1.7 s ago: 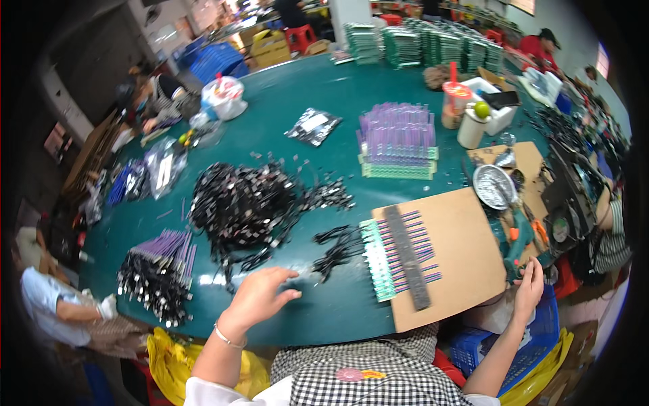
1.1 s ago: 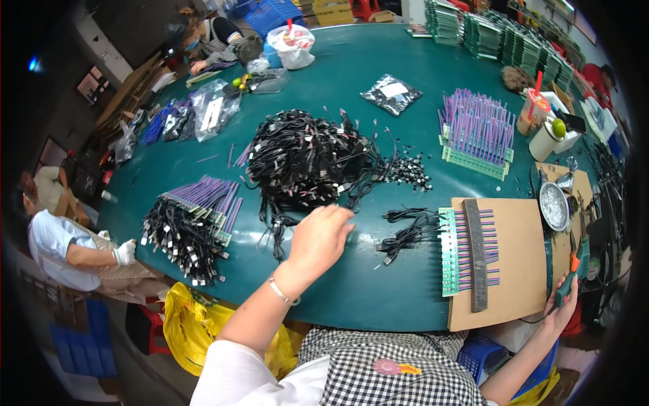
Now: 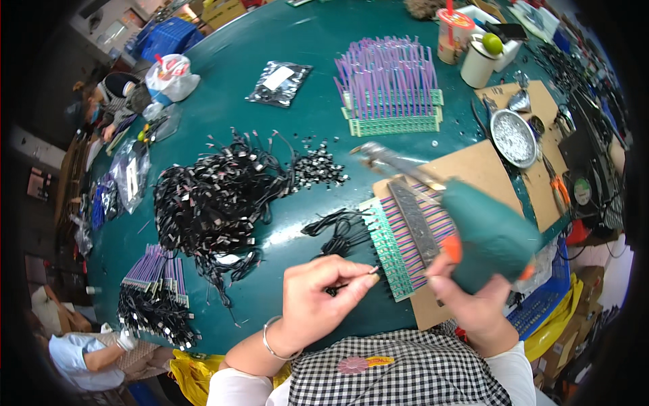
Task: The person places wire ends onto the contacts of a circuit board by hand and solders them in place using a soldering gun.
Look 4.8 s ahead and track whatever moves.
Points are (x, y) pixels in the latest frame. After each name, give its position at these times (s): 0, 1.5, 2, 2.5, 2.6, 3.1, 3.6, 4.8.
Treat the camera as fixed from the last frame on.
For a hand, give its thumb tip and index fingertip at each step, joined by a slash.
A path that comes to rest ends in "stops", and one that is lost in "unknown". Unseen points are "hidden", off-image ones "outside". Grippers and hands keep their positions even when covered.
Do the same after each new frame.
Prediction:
green soldering gun: (477, 225) (494, 263) (480, 268) (497, 260) (496, 262) (488, 272) (497, 264) (505, 248)
bundled black USB cable: (343, 284) (357, 241) (359, 241) (359, 239) (359, 239) (360, 240) (361, 240) (338, 258)
bundled black USB cable: (241, 266) (241, 266) (241, 266) (241, 266) (241, 266) (241, 266) (241, 266) (250, 255)
left hand: (371, 278)/(366, 271) (375, 235)/(366, 236) (373, 234)/(367, 238) (373, 234)/(366, 237) (373, 234)/(366, 237) (375, 238)/(368, 239) (374, 240)/(368, 240) (250, 266)/(248, 254)
right hand: (428, 286)/(445, 236) (480, 308)/(484, 273) (461, 312)/(468, 284) (475, 306)/(485, 269) (473, 312)/(483, 270) (466, 318)/(475, 280) (472, 309)/(483, 274) (482, 299)/(487, 256)

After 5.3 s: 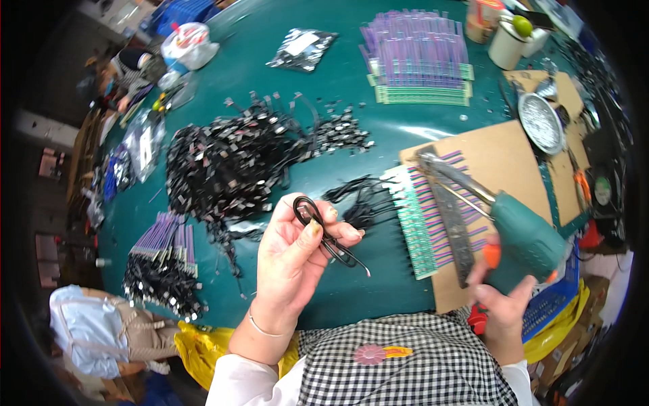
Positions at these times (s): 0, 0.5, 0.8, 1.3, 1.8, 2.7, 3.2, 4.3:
green soldering gun: (517, 229) (469, 239) (473, 240) (462, 253) (480, 220) (481, 218) (481, 217) (507, 270)
bundled black USB cable: (324, 233) (403, 251) (416, 289) (420, 290) (415, 275) (417, 273) (413, 277) (395, 221)
left hand: (320, 228)/(316, 203) (389, 243)/(381, 227) (411, 295)/(420, 286) (426, 291)/(430, 282) (427, 277)/(427, 274) (427, 269)/(428, 273) (431, 274)/(429, 266) (400, 214)/(392, 220)
right hand: (479, 283)/(498, 228) (428, 295)/(440, 272) (438, 296)/(450, 264) (442, 290)/(457, 267) (448, 274)/(454, 261) (446, 279)/(462, 230) (446, 270)/(453, 260) (481, 316)/(493, 279)

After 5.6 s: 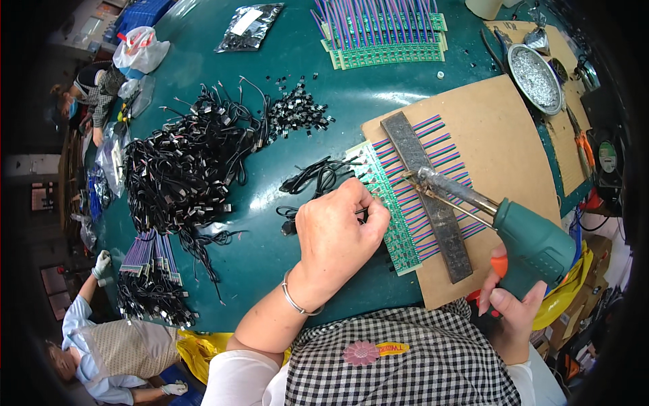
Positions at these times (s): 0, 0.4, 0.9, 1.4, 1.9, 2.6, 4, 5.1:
green soldering gun: (522, 235) (516, 252) (508, 254) (502, 257) (523, 246) (595, 150) (457, 207) (483, 211)
bundled black USB cable: (218, 239) (218, 239) (218, 239) (218, 239) (218, 239) (218, 239) (392, 273) (360, 268)
right hand: (491, 292)/(504, 246) (487, 305)/(501, 257) (479, 310)/(496, 260) (475, 310)/(485, 273) (493, 301)/(502, 252) (573, 170)/(575, 155) (415, 287)/(434, 225) (431, 267)/(445, 238)

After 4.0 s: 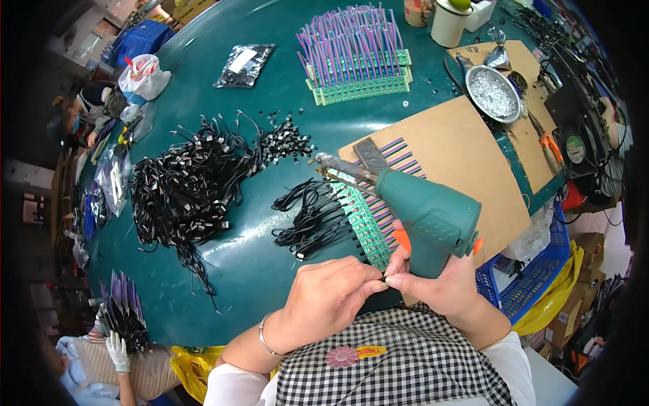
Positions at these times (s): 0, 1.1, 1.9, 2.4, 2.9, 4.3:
green soldering gun: (418, 208) (441, 208) (431, 214) (488, 237) (474, 252) (484, 248)
bundled black USB cable: (373, 280) (343, 277) (353, 279) (339, 225) stops
left hand: (378, 284)/(374, 279) (367, 270)/(368, 270) (375, 270)/(372, 268) (351, 219)/(347, 223) stops
right hand: (390, 279)/(400, 224) (402, 261)/(411, 235) (397, 280)/(411, 228) (460, 289)/(473, 241) (452, 300)/(461, 264) (461, 299)/(470, 258)

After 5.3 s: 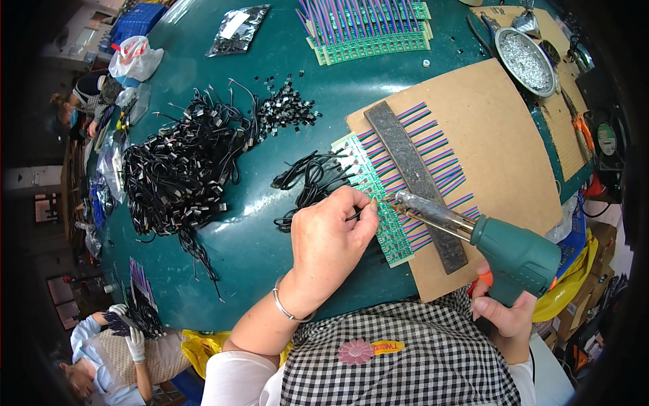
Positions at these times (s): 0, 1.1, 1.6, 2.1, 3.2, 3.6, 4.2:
green soldering gun: (503, 250) (522, 239) (535, 219) (531, 217) (491, 203) (456, 207) (510, 224)
bundled black USB cable: (354, 214) (353, 210) (319, 237) (319, 237) hidden hidden hidden
bundled black USB cable: (199, 253) (199, 253) (199, 253) (222, 278) (346, 274) (357, 284) (347, 224)
left hand: (368, 206)/(361, 210) (364, 207)/(358, 208) (223, 288)/(226, 273) (240, 277)/(235, 267) (376, 271)/(376, 271) (390, 276)/(387, 273) (366, 214)/(362, 217)
right hand: (473, 306)/(485, 264) (488, 300)/(503, 245) (502, 284)/(513, 225) (492, 291)/(504, 227) (436, 268)/(455, 216) (415, 278)/(423, 266) (450, 294)/(474, 236)

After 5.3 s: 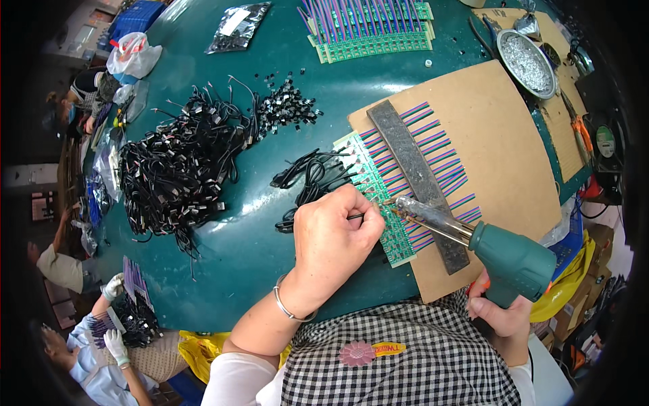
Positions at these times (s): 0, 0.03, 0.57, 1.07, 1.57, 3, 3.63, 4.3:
green soldering gun: (501, 256) (502, 256) (520, 256) (511, 260) (506, 260) (505, 262) (605, 190) hidden
left hand: (370, 211)/(364, 216) (370, 211)/(364, 216) (370, 209)/(362, 214) (373, 213)/(366, 217) (371, 214)/(362, 218) (370, 213)/(363, 217) (367, 213)/(361, 215) (357, 227)/(355, 209)
right hand: (473, 305)/(486, 270) (473, 305)/(487, 270) (487, 305)/(502, 258) (479, 311)/(497, 263) (476, 309)/(491, 267) (472, 314)/(486, 273) (578, 239)/(577, 190) (608, 215)/(618, 179)

